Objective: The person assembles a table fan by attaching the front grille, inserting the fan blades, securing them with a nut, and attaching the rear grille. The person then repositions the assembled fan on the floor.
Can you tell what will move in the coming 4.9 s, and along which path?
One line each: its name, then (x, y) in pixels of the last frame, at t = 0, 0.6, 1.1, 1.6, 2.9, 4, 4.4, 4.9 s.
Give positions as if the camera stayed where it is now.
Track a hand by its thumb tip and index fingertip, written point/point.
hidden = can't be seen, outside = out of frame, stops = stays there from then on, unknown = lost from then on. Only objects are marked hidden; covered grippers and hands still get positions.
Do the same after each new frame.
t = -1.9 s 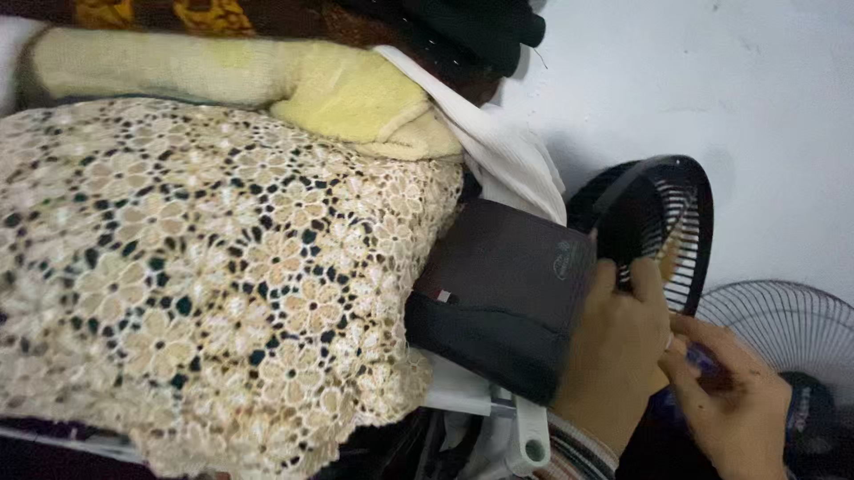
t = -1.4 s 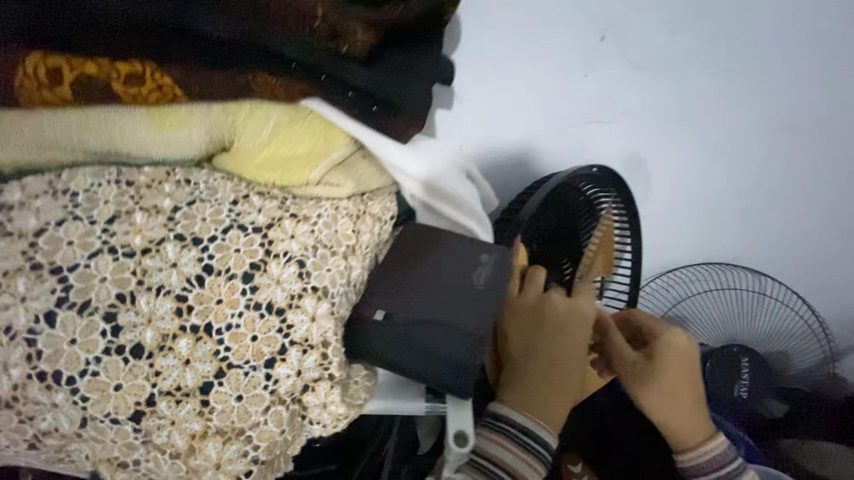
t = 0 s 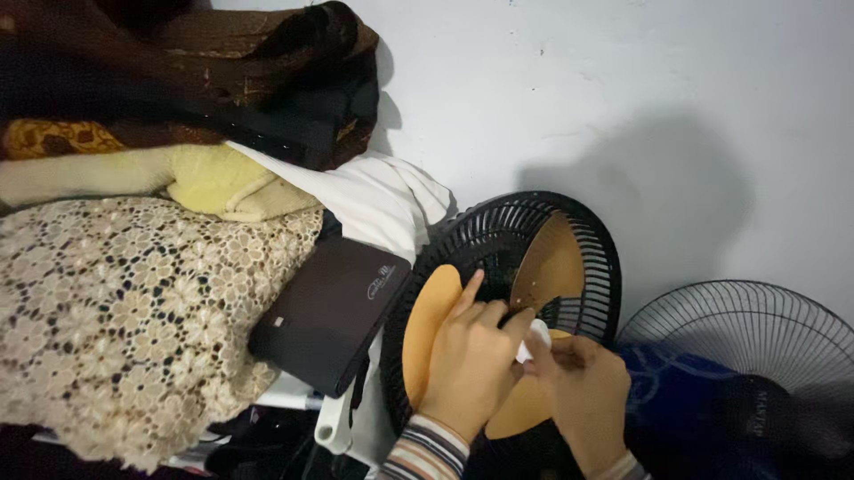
white round blade nut: (534, 340) (538, 339) (539, 338) (542, 338) (539, 344) (537, 337) (538, 337) (572, 329)
orange three-blade fan rotor: (511, 333) (521, 331) (525, 333) (529, 333) (529, 341) (530, 340) (531, 340) (537, 335)
left hand: (521, 363)/(531, 311) (535, 361)/(535, 307) (535, 362)/(538, 306) (535, 361)/(534, 308) (533, 367)/(533, 317) (541, 368)/(537, 317) (541, 375)/(538, 313) (540, 367)/(535, 321)
right hand: (530, 336)/(543, 356) (530, 351)/(545, 340) (542, 335)/(551, 336) (534, 340)/(548, 333) (533, 366)/(552, 340) (526, 339)/(551, 346) (540, 342)/(556, 346) (583, 355)/(567, 313)

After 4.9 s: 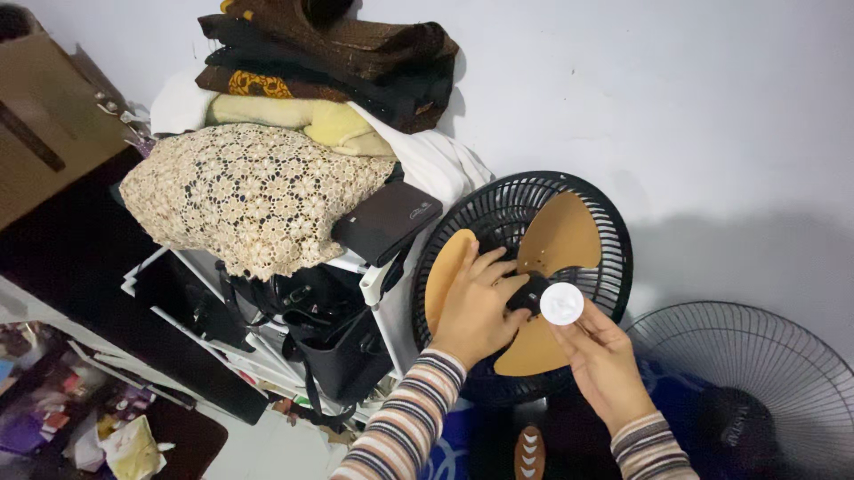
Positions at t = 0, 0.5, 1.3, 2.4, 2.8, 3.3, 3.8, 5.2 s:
white round blade nut: (562, 304) (564, 311) (539, 300) (534, 299) (533, 302) (536, 301) (537, 295) (539, 302)
left hand: (524, 316)/(528, 279) (542, 317)/(538, 300) (511, 314)/(517, 285) (517, 311)/(515, 286) (523, 311)/(516, 288) (522, 321)/(515, 292) (527, 327)/(515, 269) (527, 326)/(534, 248)
right hand: (565, 323)/(562, 292) (566, 328)/(562, 297) (542, 317)/(552, 294) (535, 311)/(535, 289) (537, 320)/(535, 282) (537, 318)/(538, 292) (530, 307)/(547, 291) (539, 321)/(543, 288)

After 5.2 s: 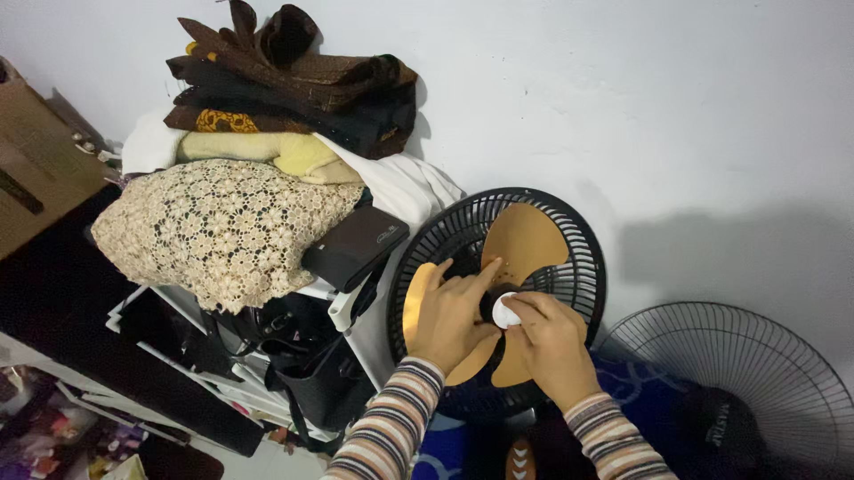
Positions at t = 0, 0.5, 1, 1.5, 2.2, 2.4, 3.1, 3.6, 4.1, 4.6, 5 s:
right hand: (508, 330)/(510, 297) (515, 328)/(508, 300) (507, 323)/(518, 302) (511, 322)/(519, 294) (503, 321)/(523, 317) (506, 326)/(508, 303) (504, 328)/(521, 310) (511, 330)/(512, 303) (507, 333)/(508, 308) stops

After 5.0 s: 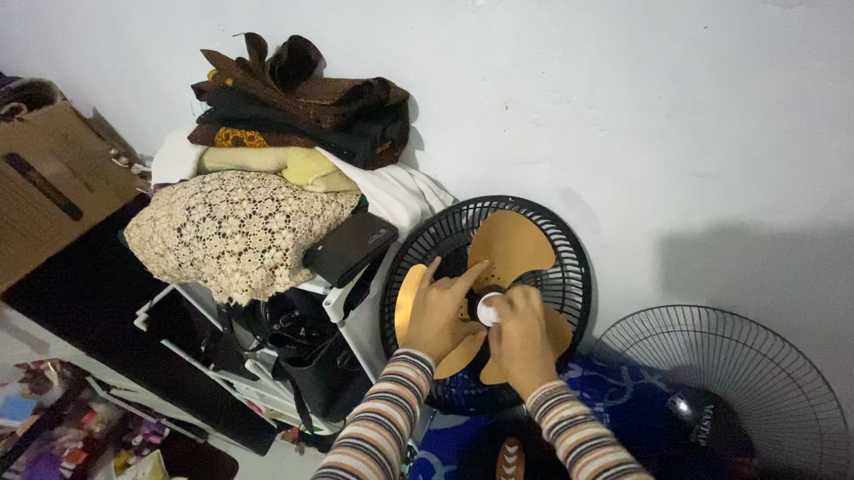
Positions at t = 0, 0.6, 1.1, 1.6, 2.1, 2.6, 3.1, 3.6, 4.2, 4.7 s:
left hand: (481, 331)/(486, 261) (480, 336)/(485, 266) (479, 334)/(483, 264) (495, 341)/(480, 284) (511, 348)/(485, 309) (560, 477)/(542, 458) (526, 458)/(513, 412) (505, 408)/(505, 422) (637, 471)/(621, 463) outside
right hand: (488, 326)/(493, 306) (492, 326)/(496, 307) (488, 326)/(492, 309) (577, 385)/(583, 360) (608, 375)/(594, 374) (607, 416)/(608, 405) (594, 406)/(595, 389) (590, 383)/(561, 409) outside outside

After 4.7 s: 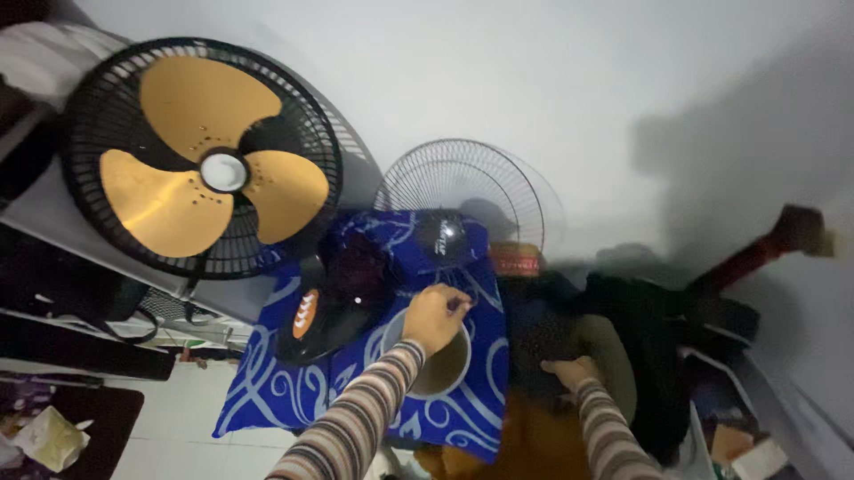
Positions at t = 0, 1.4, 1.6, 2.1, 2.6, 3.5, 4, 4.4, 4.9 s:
orange three-blade fan rotor: (224, 169) (208, 175) (207, 183) (216, 177) (220, 180) stops
round wire front grille: (456, 229) (456, 229) (456, 229) (456, 229) (456, 229) (456, 229) (434, 200) (283, 142) (242, 198)
dark gray cloth: (540, 353) (37, 82) (9, 67) (144, 92) (196, 163) (311, 320) (311, 320) (311, 320) hidden
left hand: (465, 306)/(465, 301) (199, 189)/(177, 175) (201, 190)/(171, 164) (201, 191)/(173, 155) (200, 195)/(176, 161) (314, 225)/(293, 184) (346, 215)/(256, 145) (202, 220)/(146, 243) (120, 251)/(111, 266)
right hand: (544, 364)/(568, 365) (141, 143)/(112, 102) (132, 114)/(115, 73) (243, 124)/(231, 94) (259, 218)/(243, 181) (499, 205)/(568, 216) (476, 134)/(517, 158) (254, 43)/outside (257, 128)/(306, 89)

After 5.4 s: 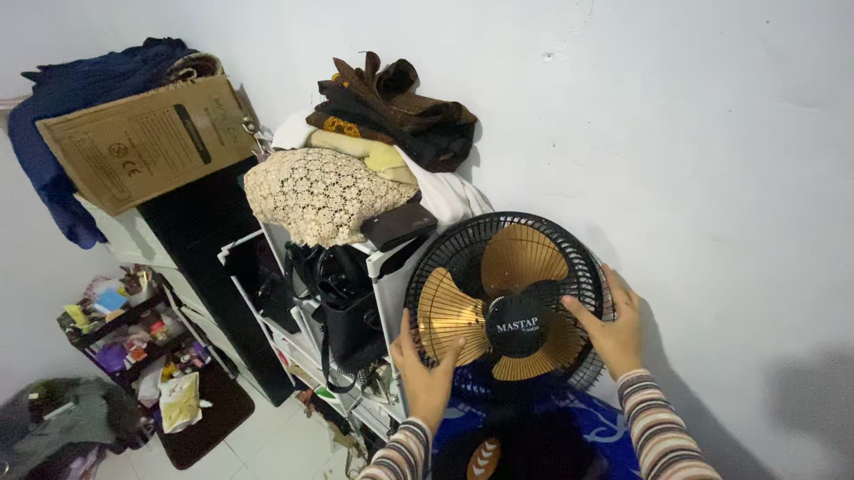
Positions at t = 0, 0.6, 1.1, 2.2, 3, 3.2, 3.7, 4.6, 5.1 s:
orange three-blade fan rotor: (502, 307) (502, 307) (502, 307) (502, 307) (502, 307) (502, 307) (502, 307) (486, 335) (347, 382)
black table fan: (503, 308) (503, 308) (503, 308) (503, 308) (503, 308) (503, 308) (498, 300) (481, 320) (336, 361)
round wire front grille: (514, 321) (510, 316) (507, 316) (509, 319) (511, 320) (507, 323) (507, 322) (492, 358) (348, 398)
left hand: (463, 339)/(403, 310) (474, 338)/(407, 309) (466, 323)/(398, 313) (418, 302)/(413, 322) (440, 346)/(427, 344) (450, 348)/(445, 345) (511, 405)/(492, 394) (504, 404)/(484, 376) (438, 469)/(420, 438)
right hand: (564, 300)/(604, 268) (560, 293)/(601, 265) (587, 275)/(591, 268) (535, 209)/(545, 210) (613, 298)/(602, 298) (609, 319)/(593, 321) (596, 410)/(604, 445) outside outside

